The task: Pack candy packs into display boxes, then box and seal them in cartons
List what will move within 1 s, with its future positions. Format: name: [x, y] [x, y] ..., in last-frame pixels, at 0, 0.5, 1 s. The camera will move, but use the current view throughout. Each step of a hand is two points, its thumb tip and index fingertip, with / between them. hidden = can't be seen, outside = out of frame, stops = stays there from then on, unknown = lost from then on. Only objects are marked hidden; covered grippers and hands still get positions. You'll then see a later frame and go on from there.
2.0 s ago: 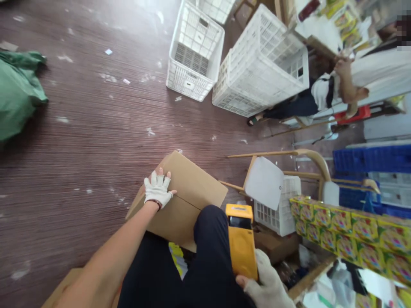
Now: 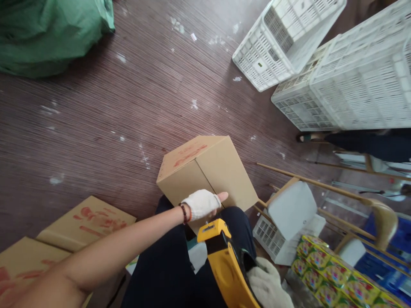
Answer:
yellow tape dispenser: [226, 265] [223, 243] [214, 199]
left hand: [226, 192]/[213, 213] [199, 131]/[192, 142] [200, 142]/[191, 146]
right hand: [257, 273]/[246, 268] [232, 275]/[232, 261] [219, 215]/[224, 217]

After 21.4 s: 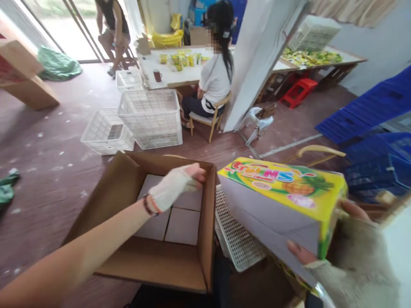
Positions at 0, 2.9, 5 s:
brown cardboard carton: [149, 224] [147, 216] [209, 197]
left hand: [200, 169]/[203, 178] [101, 201]/[95, 179] [257, 212]/[257, 212]

